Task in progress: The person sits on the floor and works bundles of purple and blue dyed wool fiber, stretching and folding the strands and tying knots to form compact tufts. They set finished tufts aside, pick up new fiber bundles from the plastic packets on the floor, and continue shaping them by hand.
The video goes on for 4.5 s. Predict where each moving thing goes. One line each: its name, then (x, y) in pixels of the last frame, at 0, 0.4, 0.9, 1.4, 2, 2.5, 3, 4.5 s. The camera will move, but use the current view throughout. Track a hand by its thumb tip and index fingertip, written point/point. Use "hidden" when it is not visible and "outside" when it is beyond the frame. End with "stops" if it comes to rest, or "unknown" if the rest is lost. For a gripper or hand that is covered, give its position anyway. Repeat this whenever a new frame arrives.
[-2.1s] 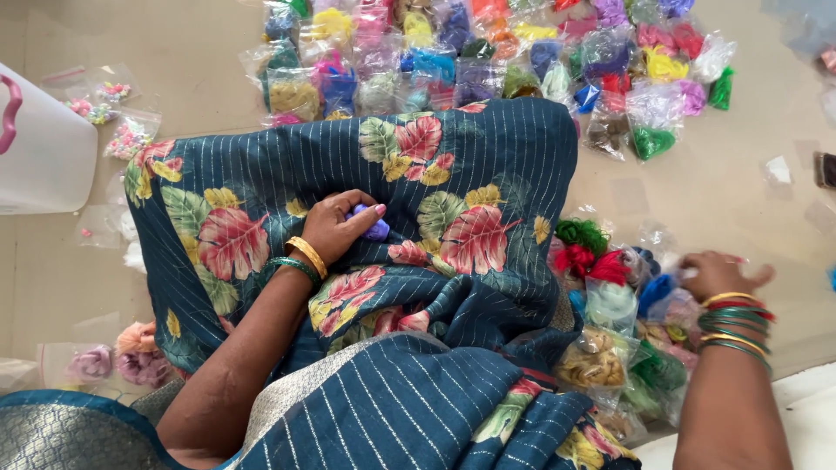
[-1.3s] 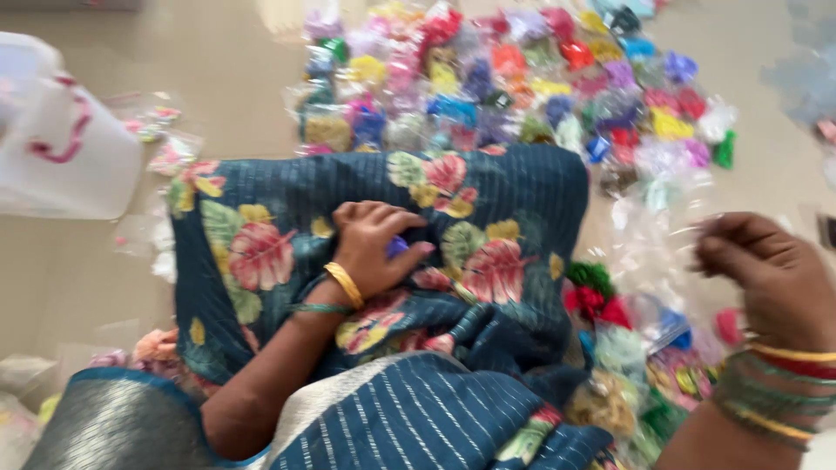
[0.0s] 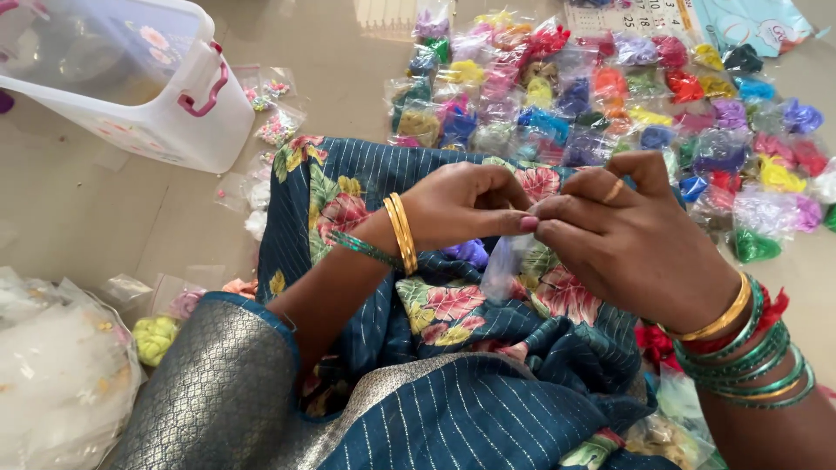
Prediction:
purple fiber bundle: (468, 252) (468, 252) (468, 252) (437, 239) (511, 230) (516, 227) (464, 250) (496, 263)
small clear plastic zip bag: (507, 261) (480, 210) (446, 187) (400, 139) (446, 192) (436, 194) (471, 242) (501, 246)
left hand: (528, 215)/(521, 202) (476, 187)/(470, 148) (409, 186)/(416, 186) (399, 198)/(408, 188) (463, 248)/(477, 240) (479, 242)/(485, 218) (470, 216)/(460, 188) (458, 203)/(475, 215)
right hand: (554, 242)/(535, 223) (524, 214)/(525, 202) (491, 220)/(489, 211) (450, 281)/(425, 250) (528, 268)/(518, 218) (518, 227)/(518, 197) (535, 249)/(507, 216) (525, 234)/(525, 223)

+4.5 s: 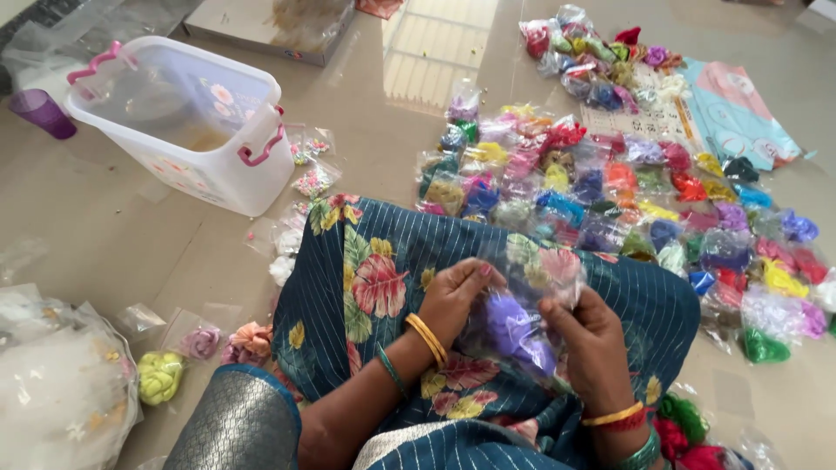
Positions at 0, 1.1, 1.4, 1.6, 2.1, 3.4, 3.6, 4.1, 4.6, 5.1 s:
purple fiber bundle: (516, 330) (505, 257) (496, 234) (500, 219) (419, 134) (432, 119) stops
small clear plastic zip bag: (520, 313) (511, 254) (496, 230) (498, 215) (415, 125) (428, 118) stops
slate blue fiber bundle: hidden hidden hidden hidden hidden hidden hidden hidden (800, 467) (706, 358)
left hand: (485, 268)/(499, 281) (509, 239)/(507, 234) (488, 228)/(465, 213) (483, 208)/(495, 203) (399, 118)/(399, 121) (359, 190)/(343, 197) (363, 191)/(355, 212) (363, 188)/(341, 191) (364, 249)/(351, 212) (458, 250)/(468, 239)
right hand: (547, 305)/(546, 294) (519, 249)/(521, 207) (516, 222)/(521, 219) (516, 217)/(516, 218) (623, 300)/(644, 281) (650, 271)/(664, 257) (691, 308)/(695, 286) outside/(733, 433) outside (752, 377)/(756, 356)

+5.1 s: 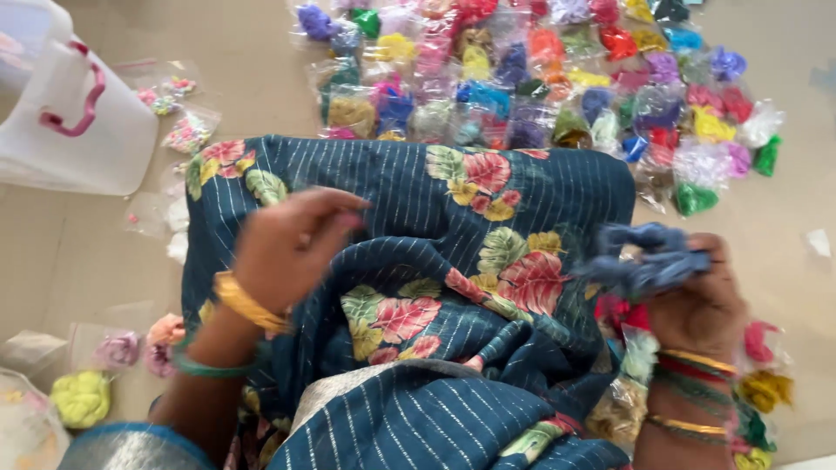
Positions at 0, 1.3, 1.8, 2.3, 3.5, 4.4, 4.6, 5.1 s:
slate blue fiber bundle: (645, 260) (532, 266) (519, 270) (500, 268) (481, 265) (481, 273) (480, 267) (534, 270)
left hand: (352, 219)/(361, 201) (465, 275)/(471, 226) (470, 274)/(466, 254) (444, 256)/(441, 246) (460, 262)/(464, 257) (459, 255)/(470, 250) (457, 255)/(471, 246) (490, 286)/(504, 220)
right hand: (690, 272)/(694, 248) (490, 274)/(468, 251) (486, 280)/(491, 264) (521, 288)/(524, 242) (500, 277)/(495, 260) (502, 283)/(492, 258) (494, 283)/(497, 263) (596, 266)/(573, 269)

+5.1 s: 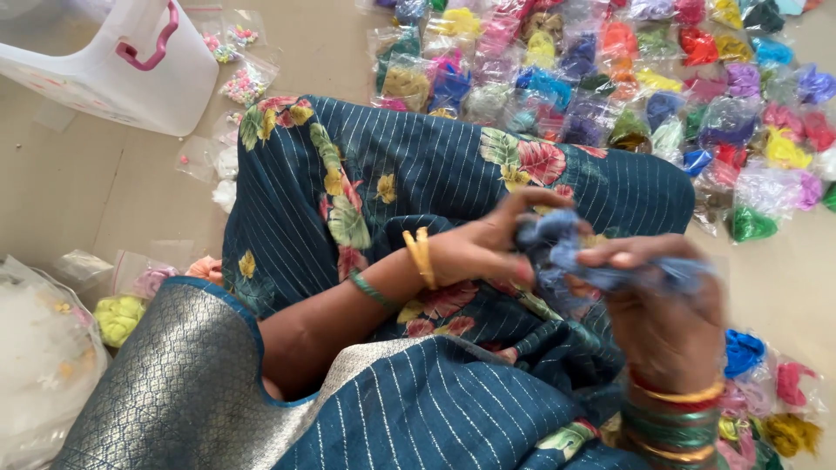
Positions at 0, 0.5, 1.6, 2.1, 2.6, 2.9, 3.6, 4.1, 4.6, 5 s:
slate blue fiber bundle: (588, 264) (662, 277) (594, 274) (543, 243) (545, 246) (541, 255) stops
left hand: (540, 272)/(564, 209) (538, 266)/(550, 238) (531, 245)/(526, 258) (533, 231)/(535, 256) (540, 257)/(543, 224) (529, 257)/(540, 241) (522, 247)/(518, 237) (524, 250)/(518, 237) (529, 245)/(531, 248) (528, 246)/(518, 242)
right hand: (656, 269)/(629, 269) (827, 309)/(808, 302) (693, 266)/(693, 249) (539, 258)/(553, 249) (551, 258)/(562, 249) (552, 266)/(557, 253) (551, 263)/(552, 248) (544, 259)/(550, 252) (564, 266)/(559, 258) (538, 266)/(541, 251)

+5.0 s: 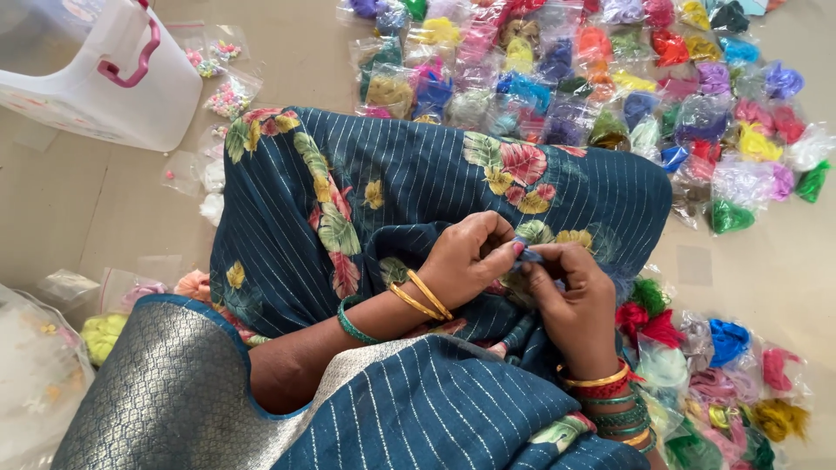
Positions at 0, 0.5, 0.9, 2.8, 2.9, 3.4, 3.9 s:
slate blue fiber bundle: (528, 257) (532, 270) (546, 278) (573, 264) (570, 265) (599, 284) (515, 254)
left hand: (518, 247)/(508, 244) (509, 239)/(506, 245) (516, 241)/(511, 243) (500, 260)/(499, 228) (511, 264)/(509, 236) (494, 250)/(490, 238) (502, 255)/(496, 241)
right hand: (528, 266)/(530, 251) (527, 292)/(518, 276) (560, 317)/(548, 307) (768, 273)/(784, 250) (720, 261)/(742, 232) (693, 315)/(674, 292) (525, 277)/(524, 219)

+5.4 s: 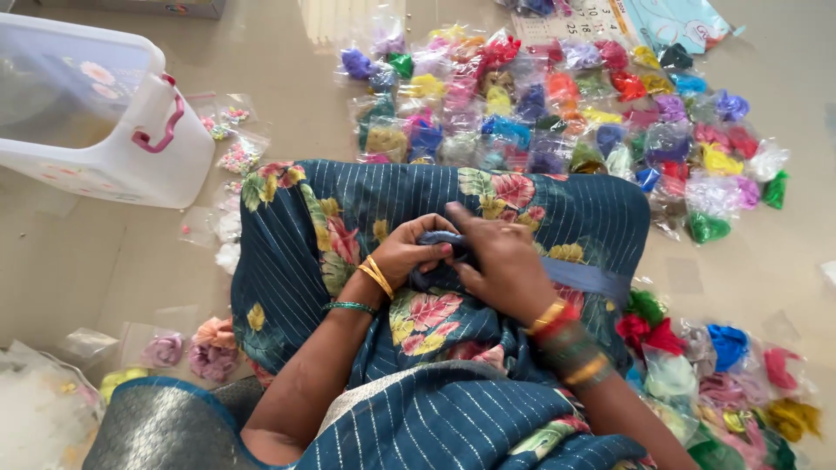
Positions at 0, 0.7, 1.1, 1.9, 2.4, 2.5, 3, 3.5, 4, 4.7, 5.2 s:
slate blue fiber bundle: (555, 272) (541, 265) (478, 235) (557, 272) (552, 267) (539, 266) (474, 233) (533, 252) (492, 228) (560, 262) (565, 259)
left hand: (449, 248)/(453, 234) (446, 238)/(450, 235) (439, 236)/(439, 239) (438, 234)/(438, 238) (441, 233)/(440, 241) (440, 232)/(439, 238) (432, 231)/(433, 239) (438, 228)/(438, 235) (432, 231)/(432, 237) (443, 239)/(444, 245) (443, 234)/(443, 241)
right hand: (471, 261)/(465, 207) (662, 295)/(659, 266) (512, 238)/(490, 212) (467, 259)/(455, 206) (680, 335)/(685, 315) (680, 321)/(687, 298) (512, 231)/(496, 214) (661, 296)/(664, 272) (543, 231)/(530, 211) (477, 251)/(467, 210) (671, 291)/(670, 274)

